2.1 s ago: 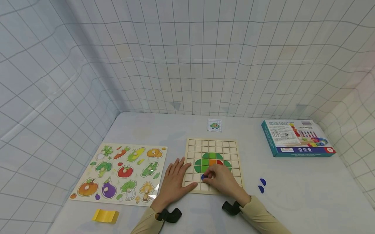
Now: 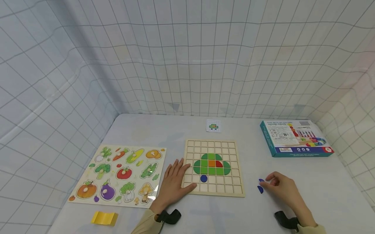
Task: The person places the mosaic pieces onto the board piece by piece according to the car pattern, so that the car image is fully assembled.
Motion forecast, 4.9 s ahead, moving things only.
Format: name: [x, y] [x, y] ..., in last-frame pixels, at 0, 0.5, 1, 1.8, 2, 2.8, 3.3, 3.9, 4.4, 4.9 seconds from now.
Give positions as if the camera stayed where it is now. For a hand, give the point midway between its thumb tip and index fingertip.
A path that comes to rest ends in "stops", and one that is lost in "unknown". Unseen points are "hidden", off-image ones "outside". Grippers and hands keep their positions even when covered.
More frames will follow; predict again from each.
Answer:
blue semicircle mosaic piece: [261, 181] [260, 181] [255, 177] [227, 175] [222, 176] stops
right hand: [257, 183] [255, 183] [250, 179] [220, 177] [216, 178] [213, 178] [213, 178] [213, 179] [219, 179] [244, 184]

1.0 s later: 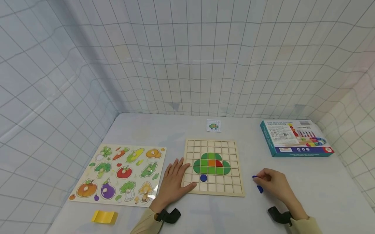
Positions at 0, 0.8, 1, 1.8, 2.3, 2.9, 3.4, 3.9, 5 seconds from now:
blue semicircle mosaic piece: [255, 177] [227, 175] [222, 176] stops
right hand: [249, 179] [220, 176] [216, 177] [213, 178] [213, 177] [213, 178] [219, 179] [244, 184] [249, 190]

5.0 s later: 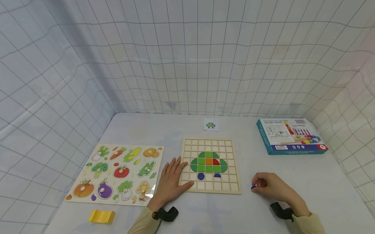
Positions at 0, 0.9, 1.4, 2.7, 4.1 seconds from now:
blue semicircle mosaic piece: [254, 187] [255, 188] [248, 181] [217, 177] [216, 178]
right hand: [246, 188] [246, 189] [239, 182] [211, 180] [211, 180]

